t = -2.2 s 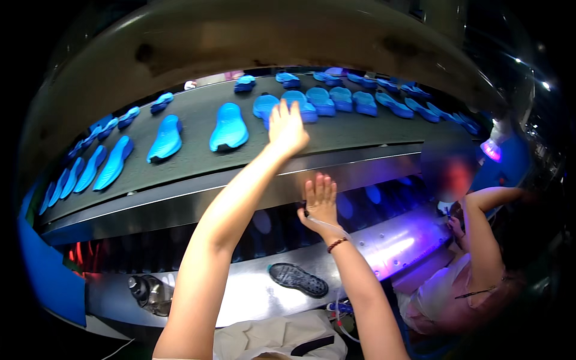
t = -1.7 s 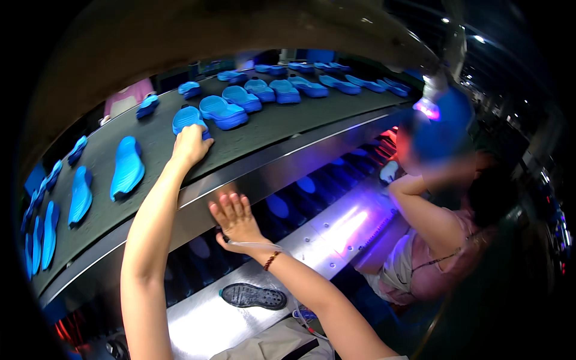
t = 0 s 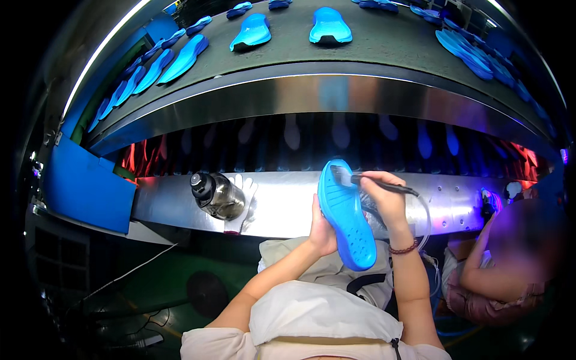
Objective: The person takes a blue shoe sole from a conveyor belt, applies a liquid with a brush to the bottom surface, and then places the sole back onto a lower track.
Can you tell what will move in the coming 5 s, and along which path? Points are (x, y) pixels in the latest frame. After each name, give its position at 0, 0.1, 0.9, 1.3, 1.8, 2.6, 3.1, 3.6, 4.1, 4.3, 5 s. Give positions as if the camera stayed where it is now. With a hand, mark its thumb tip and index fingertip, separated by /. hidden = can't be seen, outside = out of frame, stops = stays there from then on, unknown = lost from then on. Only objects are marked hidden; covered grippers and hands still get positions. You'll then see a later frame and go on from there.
blue shoe sole: (347, 214) (348, 214) (336, 206) (308, 186) (301, 171) (361, 201) (342, 220) (313, 197) (310, 200) (313, 199) (330, 171)
black brush with feed tube: (376, 183) (372, 185) (374, 205) (374, 244) (374, 236) (375, 251) (388, 243) (399, 243) (365, 265) (361, 254) (364, 242)
left hand: (311, 194)/(357, 199) (314, 195)/(355, 197) (297, 180)/(347, 180) (259, 177)/(327, 167) (248, 165)/(316, 153) (326, 190)/(354, 200) (320, 202)/(338, 214) (268, 173)/(308, 175) (273, 176)/(321, 173) (273, 173)/(323, 166) (299, 182)/(332, 169)
right hand: (366, 182)/(364, 176) (357, 183)/(356, 177) (364, 212)/(360, 201) (361, 251)/(356, 239) (363, 245)/(361, 231) (363, 260)/(356, 250) (380, 250)/(373, 243) (391, 248)/(389, 235) (355, 265)/(350, 257) (350, 250)/(346, 238) (357, 247)/(355, 235)

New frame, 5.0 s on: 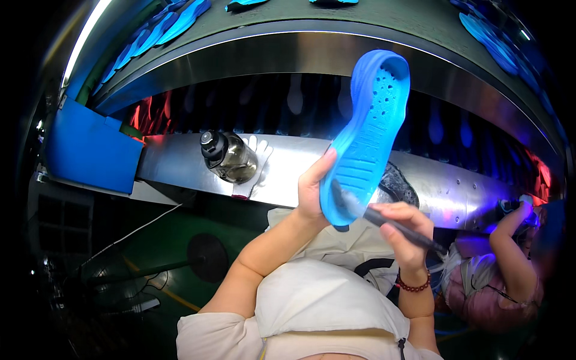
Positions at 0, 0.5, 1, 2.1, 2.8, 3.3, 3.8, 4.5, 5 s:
blue shoe sole: (367, 139) (377, 128) (391, 185) (375, 178) outside stops
blue shoe sole: (488, 43) (488, 43) (488, 43) (488, 43) (488, 43) (488, 43) (472, 57) (390, 200) (354, 173)
black brush with feed tube: (391, 224) (399, 225) (398, 240) (423, 193) (449, 220) (441, 216) (444, 212) (437, 193) (390, 221)
left hand: (329, 147)/(365, 138) (325, 131)/(369, 130) (375, 160)/(390, 170) (362, 164)/(379, 170) (450, 20)/(443, 38) (497, 79)/(493, 47) (451, 44)/(442, 30) (355, 156)/(408, 179) (321, 147)/(366, 155)
right hand: (383, 228)/(382, 214) (390, 224)/(387, 212) (386, 243)/(382, 232) (414, 180)/(414, 172) (455, 216)/(448, 207) (437, 209)/(431, 200) (449, 209)/(444, 200) (436, 198)/(432, 183) (378, 219)/(378, 209)

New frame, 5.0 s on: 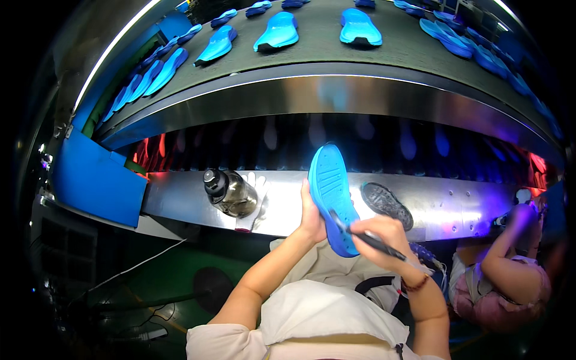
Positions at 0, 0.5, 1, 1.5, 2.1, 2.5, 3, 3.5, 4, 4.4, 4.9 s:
blue shoe sole: (335, 200) (350, 205) (324, 181) (337, 160) (378, 217) (357, 224) (336, 197) (344, 203) (325, 178) (353, 162) (361, 154)
black brush with feed tube: (369, 239) (396, 220) (389, 251) (391, 222) (404, 240) (404, 248) (402, 232) (394, 227) (395, 243) (390, 238) (390, 243)
left hand: (303, 179)/(345, 181) (313, 176)/(364, 178) (272, 170)/(335, 158) (297, 180)/(351, 168) (348, 196)/(368, 210) (336, 206)/(353, 213) (301, 166)/(351, 167) (304, 172)/(358, 173) (280, 148)/(338, 146) (314, 174)/(354, 165) (315, 159)/(359, 159)
right hand: (357, 239)/(356, 230) (382, 224)/(376, 211) (380, 260)/(374, 250) (393, 226)/(386, 211) (393, 248)/(387, 237) (396, 258)/(387, 249) (394, 236)/(391, 223) (378, 228)/(376, 221) (390, 251)/(387, 239) (384, 245)/(382, 229) (379, 249)/(377, 236)

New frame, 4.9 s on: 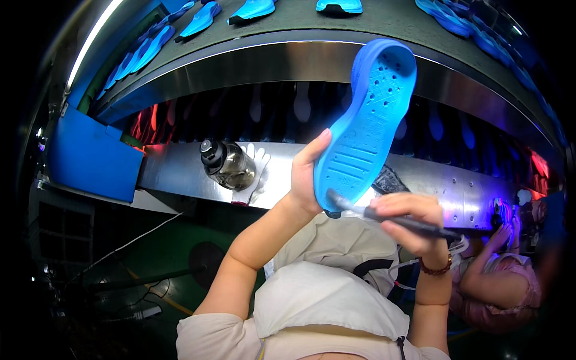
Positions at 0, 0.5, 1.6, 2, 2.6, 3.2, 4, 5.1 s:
blue shoe sole: (367, 128) (379, 200) (361, 170) (398, 8) (382, 11) stops
blue shoe sole: (443, 17) (443, 17) (443, 17) (443, 17) (443, 17) (454, 16) (493, 45) (360, 191)
black brush with feed tube: (394, 220) (410, 232) (408, 219) (457, 158) (426, 123) (428, 125) (429, 119) (397, 164)
left hand: (320, 129)/(364, 132) (363, 177)/(374, 194) (340, 155)/(358, 163) (371, 1)/(398, 7) (456, 36)/(448, 2) (454, 40)/(449, 32) (487, 73)/(478, 62) (326, 164)/(375, 174)
right hand: (383, 225)/(381, 211) (397, 239)/(389, 229) (400, 222)/(395, 213) (456, 145)/(461, 133) (424, 113)/(444, 95) (423, 114)/(444, 97) (429, 114)/(447, 95) (389, 162)/(386, 155)

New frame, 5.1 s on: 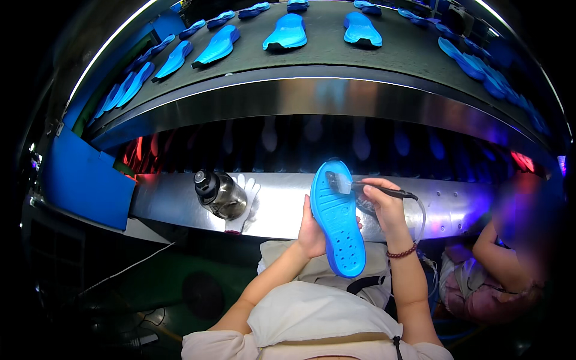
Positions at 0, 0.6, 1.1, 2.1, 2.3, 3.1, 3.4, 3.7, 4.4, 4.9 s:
blue shoe sole: (338, 219) (320, 209) (332, 206) (307, 169) (326, 155) (348, 227) (338, 216) (322, 206) (328, 206) (315, 194)
black brush with feed tube: (373, 188) (372, 229) (370, 221) (384, 231) (376, 217) (397, 250) (404, 235) (392, 245) (372, 229) (386, 260)
left hand: (304, 195)/(353, 200) (285, 189)/(330, 189) (290, 183)/(344, 185) (254, 160)/(319, 147) (280, 177)/(335, 165) (331, 204)/(348, 215) (307, 194)/(329, 204) (275, 180)/(306, 181) (285, 177)/(335, 173) (270, 164)/(331, 161)
right hand: (366, 188)/(362, 181) (362, 232)/(357, 223) (361, 228)/(355, 215) (378, 238)/(374, 227) (376, 224)/(370, 214) (388, 255)/(378, 246) (390, 245)/(383, 232) (385, 251)/(379, 238) (357, 239)/(356, 228) (374, 265)/(370, 251)

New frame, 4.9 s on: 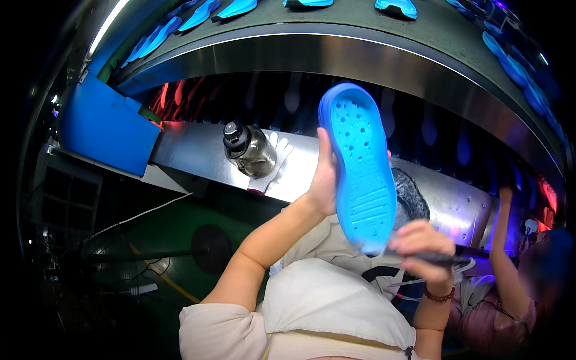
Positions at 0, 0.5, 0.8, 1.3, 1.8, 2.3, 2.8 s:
blue shoe sole: (359, 168) (390, 144) (392, 136) (401, 132) (394, 210) (379, 201) (369, 193)
black brush with feed tube: (414, 255) (414, 221) (407, 226) (410, 234) (422, 245) (433, 241) (415, 180)
left hand: (314, 127)/(379, 136) (344, 138)/(393, 141) (354, 146)/(385, 142) (356, 132)/(395, 138) (390, 185)/(396, 198) (371, 182)/(379, 189) (383, 177)/(391, 183)
right hand: (400, 256)/(401, 242) (412, 232)/(411, 217) (395, 242)/(397, 225) (396, 243)/(398, 229) (410, 254)/(405, 243) (421, 246)/(418, 235) (401, 169)/(399, 186)

